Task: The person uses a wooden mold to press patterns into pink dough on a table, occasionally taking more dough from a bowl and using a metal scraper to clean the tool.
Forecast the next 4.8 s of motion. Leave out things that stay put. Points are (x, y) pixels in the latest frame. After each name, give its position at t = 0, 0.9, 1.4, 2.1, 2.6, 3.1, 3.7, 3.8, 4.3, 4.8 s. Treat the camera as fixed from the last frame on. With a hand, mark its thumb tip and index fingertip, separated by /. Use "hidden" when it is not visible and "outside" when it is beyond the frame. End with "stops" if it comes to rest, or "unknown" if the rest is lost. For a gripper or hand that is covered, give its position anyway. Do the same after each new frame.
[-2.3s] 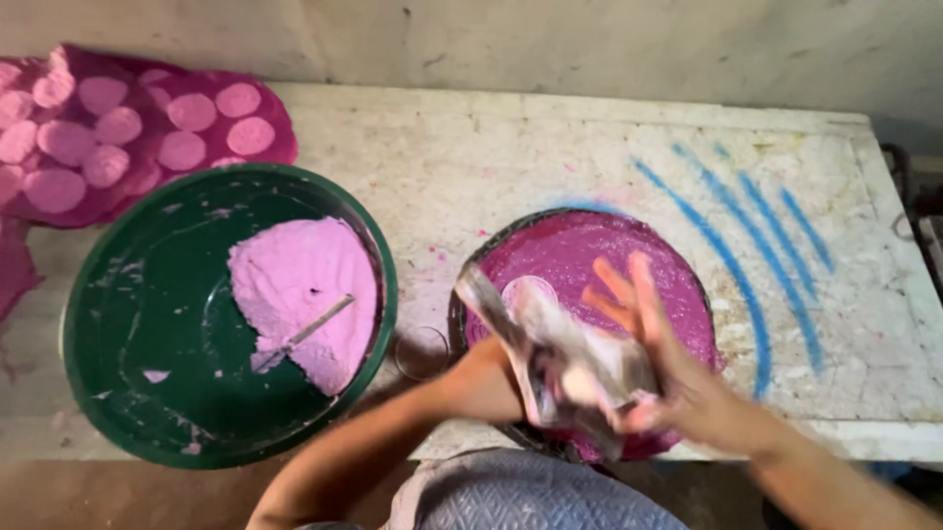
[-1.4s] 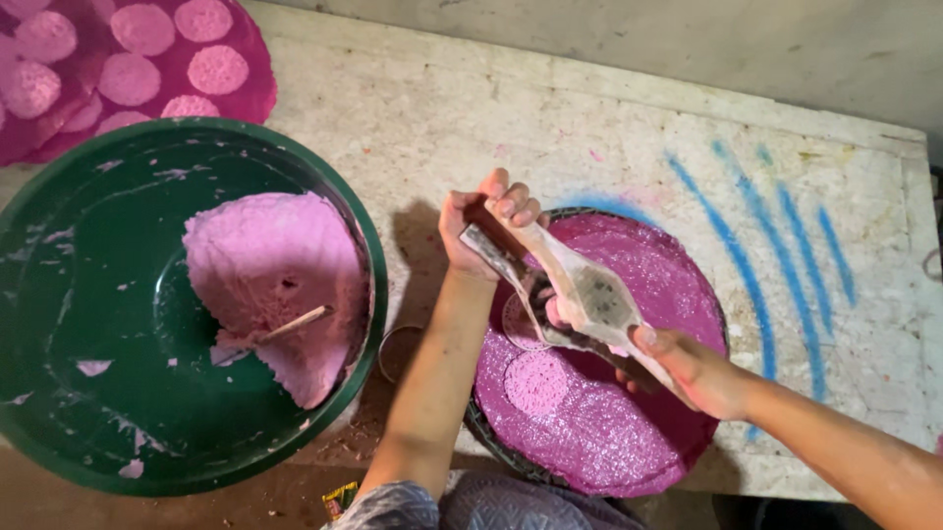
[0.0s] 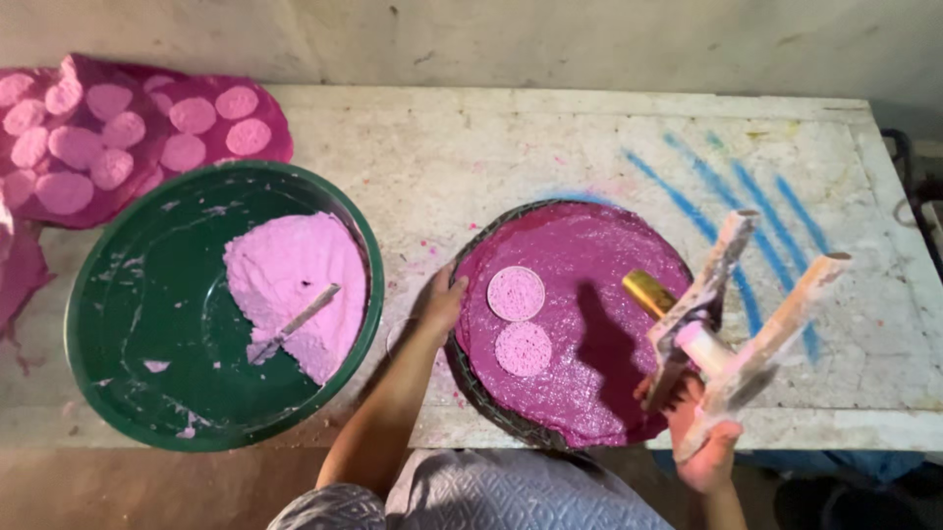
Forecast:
wooden press half with white plunger: (751, 368) (765, 403) (775, 401) (661, 334) (536, 263) (530, 263) (524, 267) (532, 257) (521, 251) (647, 267)
wooden press half with brass cylinder: (687, 327) (707, 350) (716, 348) (596, 318) (508, 291) (511, 286) (502, 291) (514, 286) (495, 269) (596, 257)
thin white ring mold: (516, 293) (516, 293) (545, 351) (508, 307) stops
left hand: (463, 276)/(457, 259) (488, 368)/(448, 311) (547, 387)/(532, 300) (518, 279)/(506, 233) (405, 210)/(427, 205) (420, 217)/(436, 213) (412, 209)/(432, 209) (418, 204)/(437, 203) (403, 183)/(434, 176) (508, 342)/(505, 260)
right hand: (742, 432)/(663, 369) (756, 462)/(678, 386) (758, 466)/(692, 383) (692, 394)/(641, 353) (578, 270)/(578, 322) (560, 272)/(586, 315) (554, 276)/(571, 322) (562, 269)/(577, 310) (551, 267)/(570, 299) (678, 307)/(624, 305)

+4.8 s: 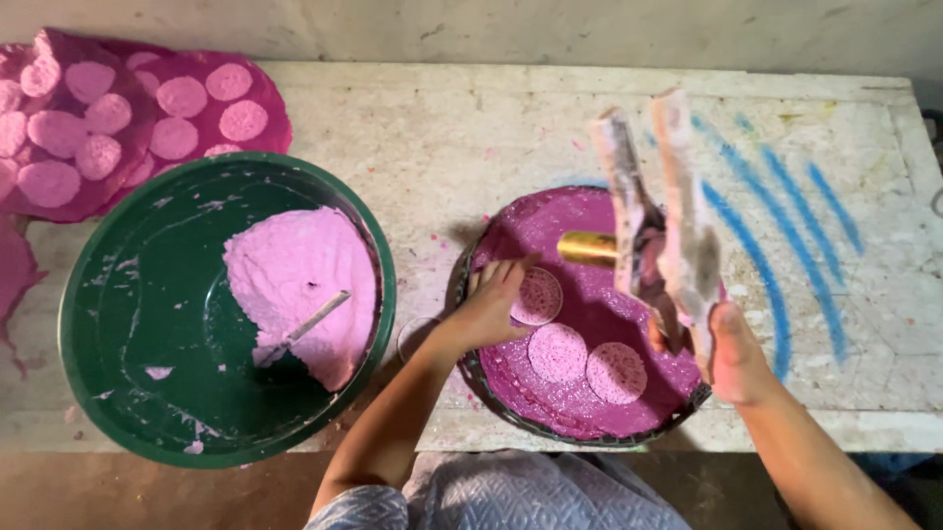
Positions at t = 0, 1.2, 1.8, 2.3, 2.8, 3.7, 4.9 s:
wooden press half with white plunger: (694, 265) (568, 211) (573, 207) (590, 207) (599, 195) (734, 276) (785, 326)
wooden press half with brass cylinder: (637, 253) (549, 240) (558, 231) (574, 230) (580, 216) (707, 268) (758, 314)
thin white ring mold: (533, 296) (555, 247) (555, 247) (555, 247) (555, 247) (555, 241) (550, 240)
left hand: (532, 337)/(531, 250) (434, 145)/(470, 165) (458, 142)/(487, 163) (476, 152)/(499, 165) (486, 124)/(515, 138) (564, 265)/(578, 226) (545, 272)/(565, 254)
right hand: (731, 312)/(663, 304) (602, 221)/(612, 255) (608, 215)/(624, 239) (618, 214)/(639, 251) (636, 204)/(650, 240) (752, 317)/(695, 326) (793, 371)/(733, 347)

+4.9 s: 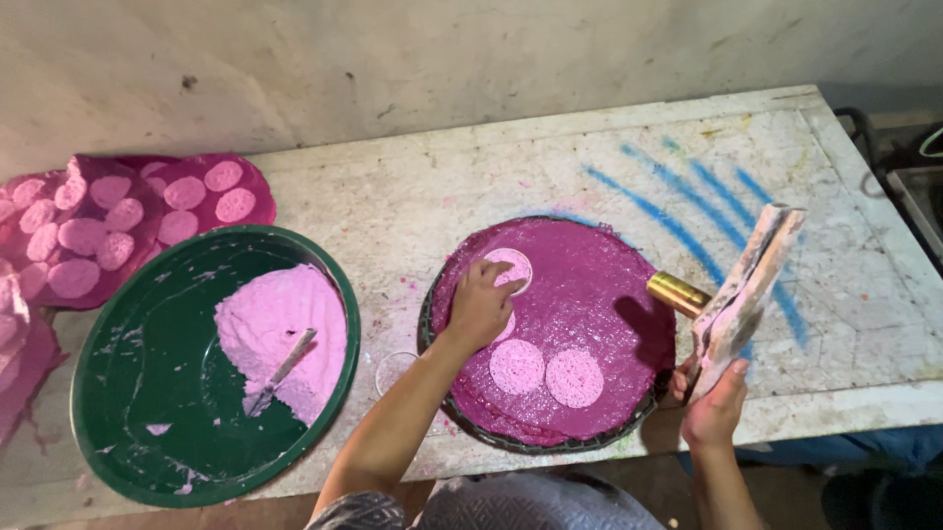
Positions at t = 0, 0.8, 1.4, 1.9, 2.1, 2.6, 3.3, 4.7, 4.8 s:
wooden press half with white plunger: (737, 321) (731, 320) (702, 322) (490, 507) outside (277, 437) (173, 355) outside (9, 414)
wooden press half with brass cylinder: (710, 314) (705, 313) (671, 320) (420, 523) outside (76, 522) (143, 465) (50, 493) (63, 505)
thin white ring mold: (505, 272) (504, 273) (549, 320) stops
narrow metal scraper: (284, 370) (284, 370) (284, 370) (284, 370) (284, 370) (284, 370) (288, 384) (297, 389) (291, 399)
left hand: (506, 302)/(522, 283) (521, 298)/(481, 244) (569, 362)/(550, 270) (445, 527)/(479, 482) outside outside/(137, 512) (182, 474)/(179, 453) (89, 474)/(33, 453) (77, 471)/(36, 476)
right hand: (751, 363)/(697, 350) (742, 366)/(691, 354) (684, 362)/(672, 369) outside/(485, 441) outside/(432, 514) (319, 375)/(294, 370) (323, 379)/(315, 370) (326, 383)/(313, 376) (321, 387)/(315, 383)

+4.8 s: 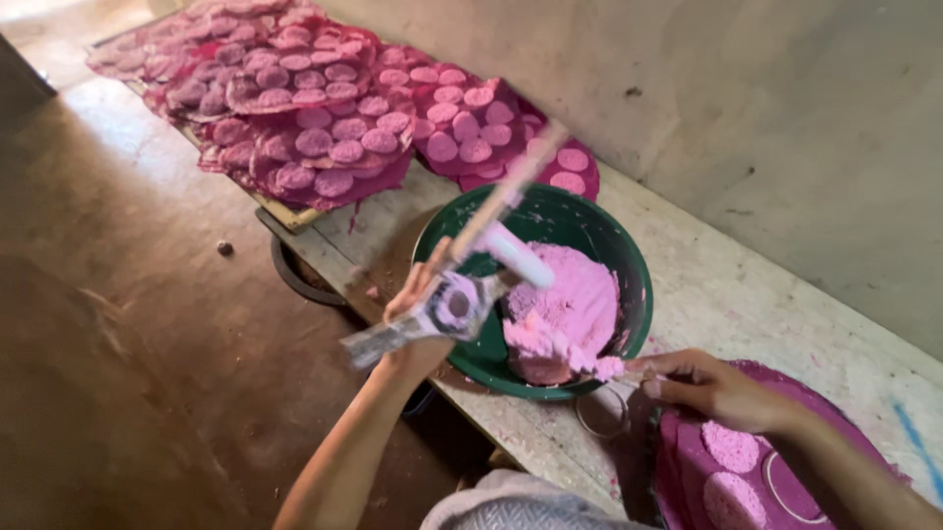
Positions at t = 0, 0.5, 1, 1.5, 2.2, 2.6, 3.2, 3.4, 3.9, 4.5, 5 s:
wooden press half with white plunger: (483, 225) (523, 278) (470, 201) (473, 197) (523, 280) (513, 259) (460, 185) (467, 195) (641, 281) outside outside
wooden press half with brass cylinder: (454, 306) (477, 332) (454, 267) (464, 277) (473, 314) (465, 301) (441, 270) (445, 264) (540, 338) (736, 516) outside
narrow metal scraper: (592, 364) (516, 346) (504, 340) (523, 336) (548, 332) (543, 306) (517, 282) (494, 313) (534, 340) (584, 373) (584, 373)
left hand: (471, 291)/(466, 276) (510, 347)/(495, 301) (464, 279)/(464, 252) (464, 284)/(437, 218) (491, 309)/(501, 281) (483, 311)/(479, 264) (469, 274)/(433, 223) (457, 273)/(445, 229) (540, 363)/(559, 336) outside (834, 516)/(873, 462)
right hand: (649, 382)/(625, 370) (559, 372)/(538, 347) (544, 379)/(533, 350) (550, 369)/(543, 348) (521, 347)/(514, 324) (571, 325)/(544, 297) (540, 305)/(539, 294) (522, 341)/(517, 330) (694, 310)/(650, 247) outside outside

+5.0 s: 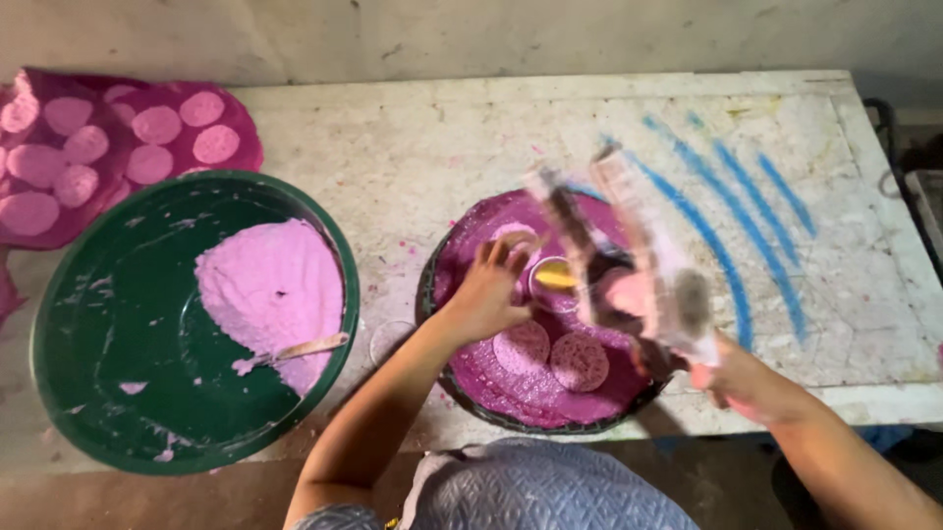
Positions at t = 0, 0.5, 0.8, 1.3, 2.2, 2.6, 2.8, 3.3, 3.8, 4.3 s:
wooden press half with white plunger: (675, 294) (638, 301) (616, 276) (552, 245) (554, 246) (571, 239) (579, 239) (693, 271) (785, 320) (833, 354)
wooden press half with brass cylinder: (601, 280) (571, 312) (572, 310) (526, 274) (529, 271) (547, 265) (556, 262) (647, 255) (738, 295) (786, 322)
thin white ring mold: (557, 284) (557, 284) (557, 284) (557, 284) (557, 284) (557, 284) (557, 284) (545, 290) (570, 292) (613, 301)
left hand: (537, 307)/(541, 243) (474, 228)/(529, 203) (472, 216)/(500, 212) (427, 192)/(445, 195) (443, 176)/(460, 183) (460, 170)/(479, 175) (468, 169)/(487, 174) (554, 320)/(518, 257) (591, 324)/(548, 265) (606, 337)/(594, 323)
right hand: (703, 369)/(650, 313) (685, 337)/(625, 358) (662, 298)/(639, 355) (590, 261)/(613, 322) (590, 267)/(609, 316) (611, 255)/(619, 301) (612, 258)/(627, 297) (711, 327)/(647, 312) (791, 371)/(719, 339) (849, 411)/(761, 361)

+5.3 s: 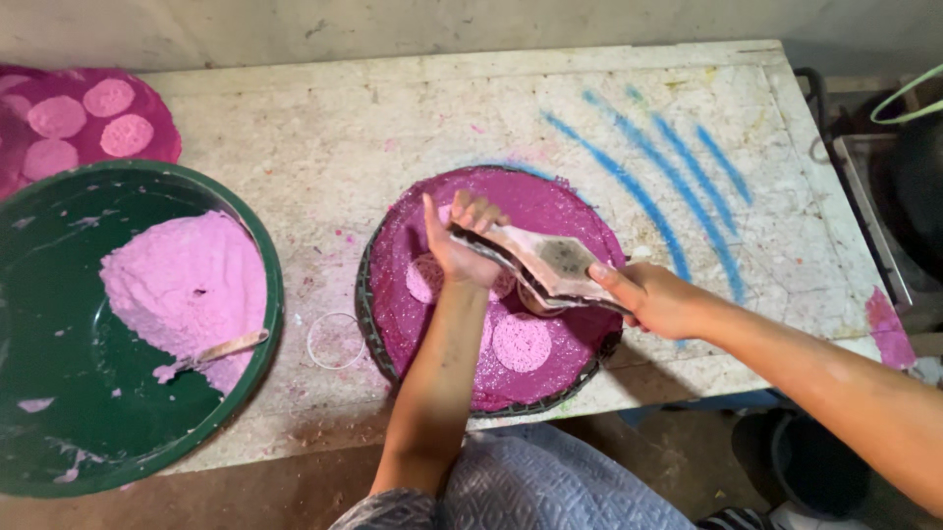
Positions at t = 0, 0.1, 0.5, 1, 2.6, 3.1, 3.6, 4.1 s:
wooden press half with white plunger: (561, 262) (574, 262) (560, 245) (576, 240) (677, 282) outside outside outside
wooden press half with brass cylinder: (542, 290) (553, 288) (545, 267) (561, 262) (646, 282) (348, 506) outside outside
left hand: (423, 196)/(455, 219) (439, 198)/(470, 220) (432, 173)/(463, 199) (453, 175)/(478, 194) (591, 306)/(593, 195) (352, 529)/(387, 489) (79, 523)/(105, 486) outside
right hand: (598, 268)/(626, 316) (607, 269)/(631, 313) (595, 258)/(608, 283) (610, 251)/(627, 280) (686, 341)/(666, 343) outside/(383, 498) outside/(167, 493) (27, 343)/outside

